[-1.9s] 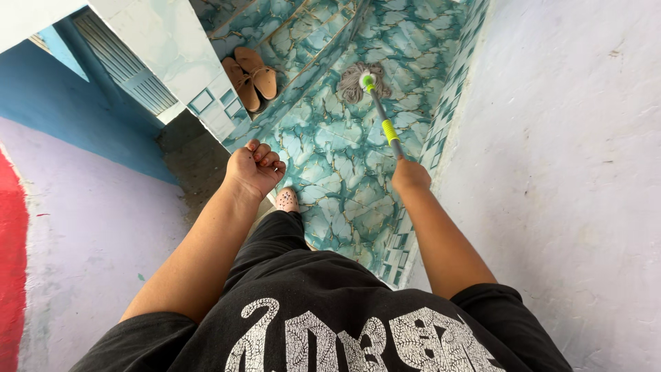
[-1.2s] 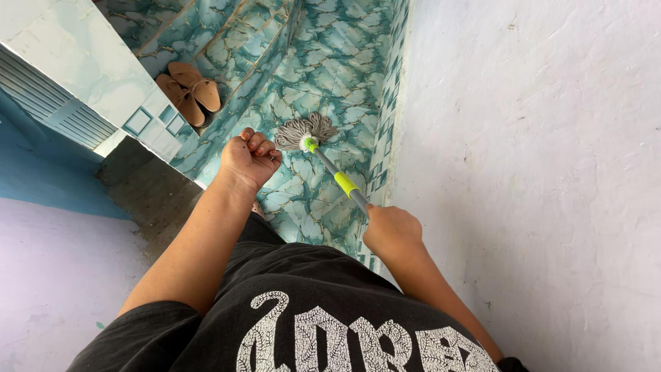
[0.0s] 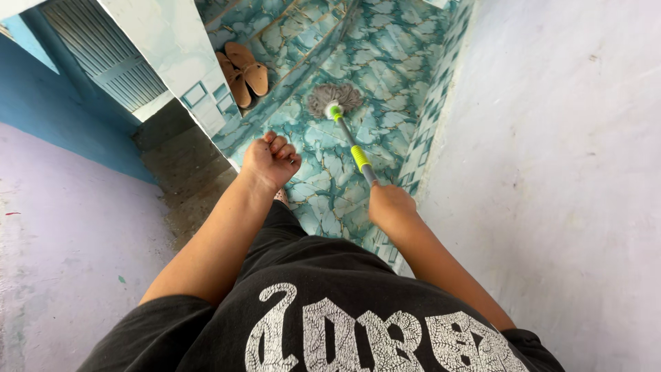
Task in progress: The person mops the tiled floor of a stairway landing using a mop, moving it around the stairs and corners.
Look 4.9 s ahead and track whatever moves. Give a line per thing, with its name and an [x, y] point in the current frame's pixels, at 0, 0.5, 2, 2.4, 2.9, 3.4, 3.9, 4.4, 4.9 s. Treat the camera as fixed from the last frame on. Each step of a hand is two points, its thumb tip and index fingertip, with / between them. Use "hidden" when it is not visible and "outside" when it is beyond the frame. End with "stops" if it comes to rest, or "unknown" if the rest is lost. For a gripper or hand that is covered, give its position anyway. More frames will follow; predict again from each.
grey and green string mop: [350, 141] [351, 152] [358, 156] [365, 150] [403, 164] [364, 153] [355, 133] [354, 113] [360, 159]
left hand: [278, 141]/[269, 140] [301, 136]/[292, 135] [275, 151]/[266, 148] [268, 148]/[259, 144] [256, 153]/[246, 152] [298, 143]/[291, 140] [273, 157]/[266, 153] [251, 144]/[243, 142] [273, 140]/[265, 137]
right hand: [378, 203]/[377, 182] [379, 215]/[379, 203] [394, 198]/[396, 199] [417, 177]/[419, 174] [493, 210]/[484, 194] [406, 214]/[400, 197] [378, 196]/[381, 181] [376, 164]/[378, 156] [386, 218]/[389, 208]

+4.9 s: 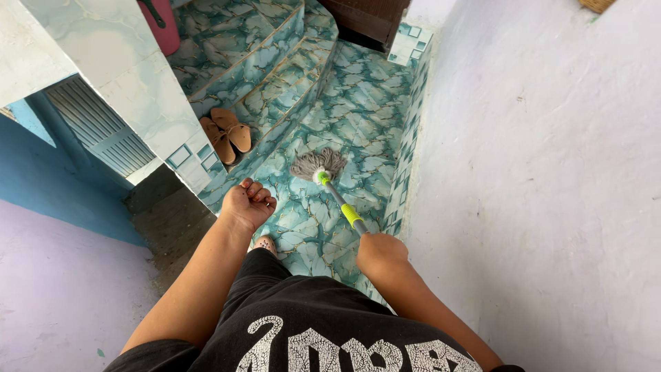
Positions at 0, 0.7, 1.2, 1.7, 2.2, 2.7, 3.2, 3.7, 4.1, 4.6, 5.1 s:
grey and green string mop: [339, 199] [334, 173] [342, 152] [342, 180] [342, 184] [342, 152] [342, 164] [336, 185] [340, 150] [342, 165] [342, 197]
left hand: [254, 188]/[245, 186] [253, 199]/[244, 197] [245, 202]/[237, 200] [266, 205]/[259, 202] [264, 214]/[257, 210] [266, 197]/[259, 195] [270, 175]/[253, 176] [277, 175]/[267, 176] [286, 196]/[270, 196] [300, 192]/[284, 192] [315, 197]/[298, 198]
right hand: [369, 254]/[372, 244] [352, 218]/[354, 216] [366, 208]/[365, 192] [371, 237]/[372, 221] [359, 244]/[359, 240] [368, 199]/[368, 200] [373, 205]/[375, 208] [356, 238]/[360, 237] [362, 182]/[364, 183] [368, 207]/[371, 209] [356, 245]/[368, 245]

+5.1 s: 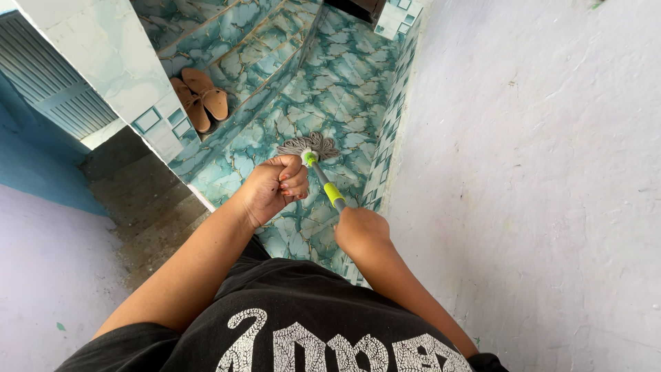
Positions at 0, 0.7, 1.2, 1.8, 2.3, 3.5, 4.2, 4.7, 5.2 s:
grey and green string mop: [324, 180] [332, 138] [331, 173] [325, 178] [322, 146] [320, 152] [322, 155] [313, 183] [309, 139]
left hand: [297, 178]/[278, 179] [251, 181]/[232, 183] [301, 176]/[284, 174] [289, 182]/[273, 182] [267, 185]/[251, 183] [271, 196]/[256, 193] [274, 179]/[258, 174] [281, 183]/[263, 180] [267, 185]/[249, 181]
right hand: [337, 228]/[350, 228] [348, 189]/[349, 187] [373, 226]/[366, 206] [360, 235]/[351, 217] [339, 209]/[335, 196] [340, 205]/[341, 205] [349, 218]/[345, 197] [350, 246]/[341, 236] [325, 193]/[327, 192]

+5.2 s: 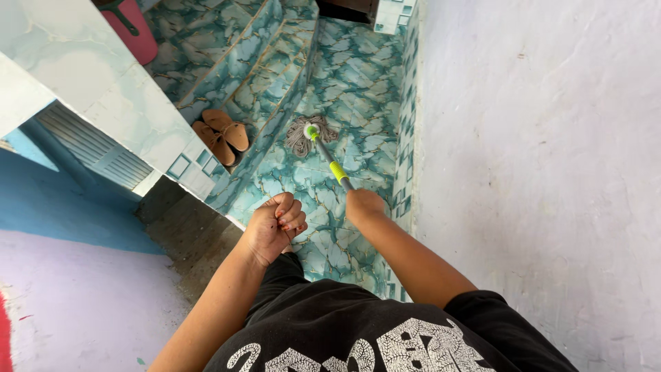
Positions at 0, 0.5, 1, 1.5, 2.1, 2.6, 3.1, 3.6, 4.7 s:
grey and green string mop: [327, 156] [342, 172] [333, 195] [328, 176] [337, 178] [339, 173] [339, 195] [349, 254] [320, 223]
left hand: [292, 215]/[274, 215] [307, 205]/[291, 206] [314, 214]/[297, 217] [248, 254]/[233, 263] [235, 264]/[220, 276] [257, 279]/[243, 285] [256, 272]/[242, 276] [279, 259]/[265, 262] [267, 262]/[255, 271]
right hand: [353, 207]/[355, 206] [383, 222]/[372, 211] [376, 251]/[365, 235] [374, 245]/[365, 222] [389, 246]/[382, 220] [382, 229]/[385, 204] [392, 254]/[391, 227] [425, 326]/[417, 296] [380, 279]/[374, 252]

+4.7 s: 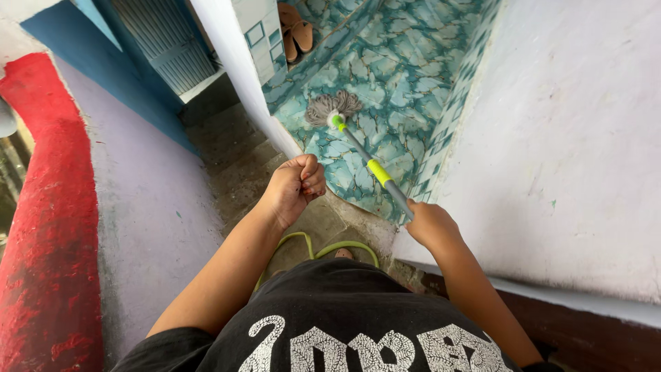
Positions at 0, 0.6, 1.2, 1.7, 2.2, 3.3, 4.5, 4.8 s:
grey and green string mop: [366, 155] [361, 174] [359, 132] [361, 187] [344, 126] [350, 173] [360, 187] [352, 152]
left hand: [314, 174]/[301, 179] [328, 186]/[315, 187] [294, 191]/[287, 190] [305, 207]/[297, 205] [282, 225]/[273, 223] [285, 217]/[276, 214] [281, 203]/[271, 203] [294, 205]/[284, 206]
right hand: [408, 227]/[410, 200] [401, 250]/[399, 226] [386, 198]/[387, 183] [395, 273]/[398, 249] [356, 186]/[359, 180] [369, 260]/[374, 237] [401, 266]/[399, 240] [379, 215]/[382, 206]

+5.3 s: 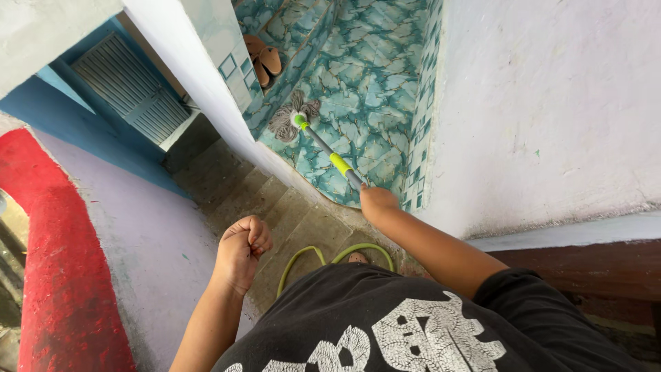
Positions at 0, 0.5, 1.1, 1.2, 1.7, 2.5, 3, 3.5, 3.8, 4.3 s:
grey and green string mop: [325, 148] [336, 187] [309, 146] [315, 147] [340, 194] [323, 147] [324, 171] [307, 137] [328, 159] [319, 170]
left hand: [261, 239]/[250, 242] [285, 221]/[275, 223] [280, 243]/[273, 246] [289, 243]/[284, 245] [313, 209]/[314, 213] [320, 220]/[324, 228] [322, 225]/[326, 231] [311, 227]/[314, 234] [319, 227]/[323, 233] [305, 228]/[309, 236]
right hand: [364, 186]/[371, 200] [389, 249]/[385, 223] [338, 192]/[342, 193] [352, 196]/[354, 188] [402, 247]/[396, 236] [369, 191]/[368, 185] [363, 217]/[365, 218] [340, 183]/[342, 178] [379, 207]/[376, 197] [355, 218]/[357, 214]

